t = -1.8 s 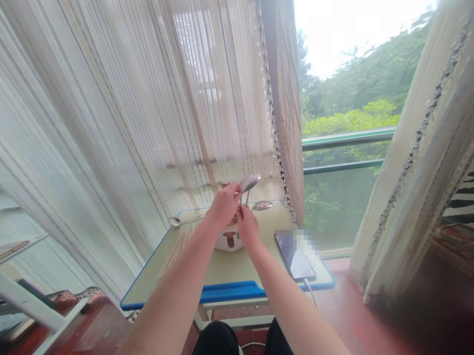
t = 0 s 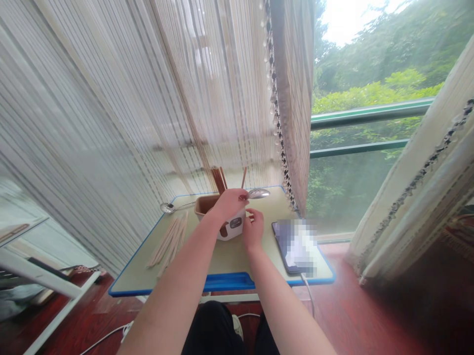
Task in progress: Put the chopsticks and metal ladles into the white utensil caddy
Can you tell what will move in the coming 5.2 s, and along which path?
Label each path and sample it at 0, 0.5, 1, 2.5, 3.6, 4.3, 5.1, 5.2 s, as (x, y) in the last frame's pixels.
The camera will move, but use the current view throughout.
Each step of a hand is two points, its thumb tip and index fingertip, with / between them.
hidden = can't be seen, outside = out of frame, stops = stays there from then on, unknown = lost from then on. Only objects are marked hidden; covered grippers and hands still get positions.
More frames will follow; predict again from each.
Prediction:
dark brown chopstick: (244, 179) (244, 179) (243, 180) (226, 183) hidden hidden hidden hidden
left hand: (248, 201)/(249, 201) (243, 203)/(248, 199) (218, 178)/(209, 168) (221, 187)/(222, 182) (158, 212)/(158, 209) (160, 212)/(163, 211) (152, 213)/(150, 211) (152, 213)/(150, 211)
right hand: (250, 219)/(247, 211) (257, 221)/(259, 212) (244, 170)/(244, 166) (219, 174)/(221, 171) (167, 209)/(168, 203) (180, 209)/(180, 209) (170, 208)/(169, 208) (169, 209)/(169, 209)

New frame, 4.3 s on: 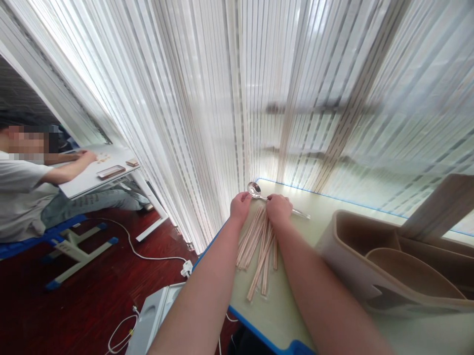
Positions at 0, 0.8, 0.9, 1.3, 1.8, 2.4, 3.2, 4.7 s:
perforated metal ladle: (264, 197) (255, 191) (254, 191) (247, 185) (247, 201) hidden hidden hidden
left hand: (250, 195)/(251, 193) (240, 191)/(237, 187) (240, 191)/(237, 188) (233, 189)/(233, 188) (218, 200)/(223, 191) unknown
right hand: (270, 199)/(268, 198) (262, 195)/(258, 193) (261, 195)/(258, 193) (254, 193)/(253, 195) (262, 221)/(253, 212) unknown

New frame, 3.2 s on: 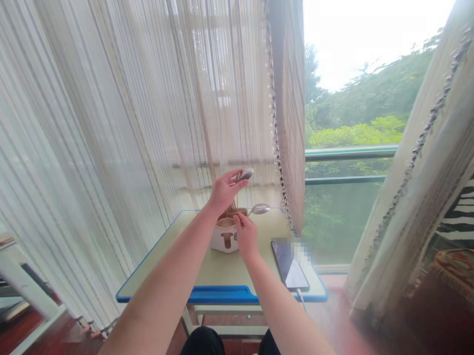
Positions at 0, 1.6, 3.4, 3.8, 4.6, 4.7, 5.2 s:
perforated metal ladle: (240, 182) (259, 207) (260, 211) stops
pale wooden chopsticks: hidden hidden hidden hidden (174, 258) (174, 257) (172, 245)
left hand: (247, 183)/(243, 171) (261, 213)/(264, 201) (209, 228)/(208, 226) (202, 239)/(203, 235) (153, 250)/(161, 252) (155, 250)/(162, 252) (157, 252)/(163, 251)
right hand: (238, 217)/(234, 213) (241, 230)/(248, 222) unknown

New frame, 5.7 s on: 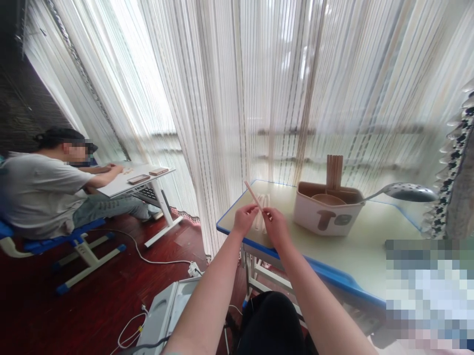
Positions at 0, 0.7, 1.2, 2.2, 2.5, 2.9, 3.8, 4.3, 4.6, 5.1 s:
pale wooden chopsticks: (256, 200) (252, 201) (280, 189) (328, 180) (324, 181) (321, 182) (311, 189) stops
left hand: (258, 209)/(259, 207) (257, 208)/(258, 208) (282, 201)/(283, 201) (337, 167)/(337, 169) (338, 165)/(336, 166) (329, 170)/(327, 174) (302, 179)/(299, 181) (252, 203)/(250, 201) (252, 211)/(253, 210) (249, 212)/(253, 211)
right hand: (264, 213)/(261, 211) (263, 214)/(261, 214) (287, 210)/(285, 208) (331, 192)/(325, 192) (330, 187)/(324, 188) (348, 190)/(339, 186) (340, 219)/(340, 213) (264, 218)/(262, 212) (261, 223)/(259, 221) (260, 226)/(259, 220)

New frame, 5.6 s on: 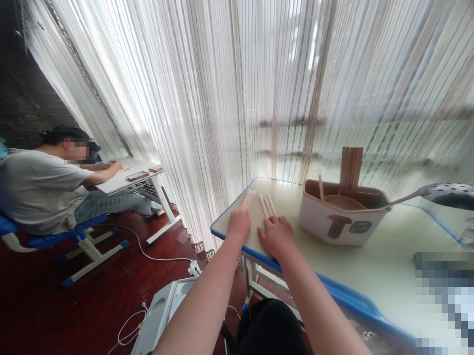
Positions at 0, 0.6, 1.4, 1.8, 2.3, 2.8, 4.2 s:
pale wooden chopsticks: (263, 208) (262, 213) (247, 214) (247, 215) (251, 218) (305, 187) (318, 184)
left hand: (248, 212)/(249, 214) (252, 215)/(253, 213) (237, 203)/(238, 201) (237, 204)/(238, 203) (241, 209)/(240, 208) (303, 174)/(297, 174) (328, 175)/(320, 160)
right hand: (260, 227)/(265, 224) (267, 229)/(269, 228) (265, 230)/(261, 231) (263, 232)/(259, 233) (274, 234)/(269, 236) (333, 218)/(326, 208) (335, 204)/(331, 196)

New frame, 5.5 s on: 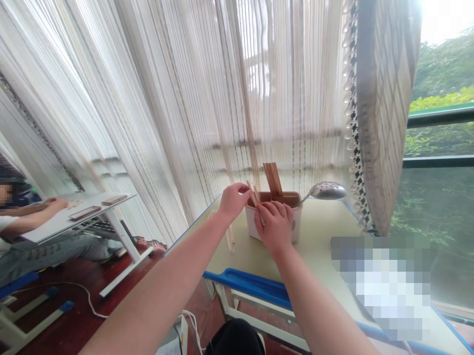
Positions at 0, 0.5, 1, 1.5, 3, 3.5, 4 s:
pale wooden chopsticks: hidden hidden (225, 228) (224, 229) (221, 227) (215, 222) (215, 224)
left hand: (254, 191)/(251, 192) (251, 202)/(249, 199) (216, 219)/(217, 208) (212, 222)/(210, 209) (208, 218)/(209, 215) (200, 218)/(200, 215) (198, 218)/(189, 213)
right hand: (260, 213)/(257, 206) (262, 213)/(260, 205) (233, 250)/(226, 246) (232, 253)/(238, 249) (240, 246)/(241, 251) (238, 233)/(238, 237) (237, 234)/(236, 231)

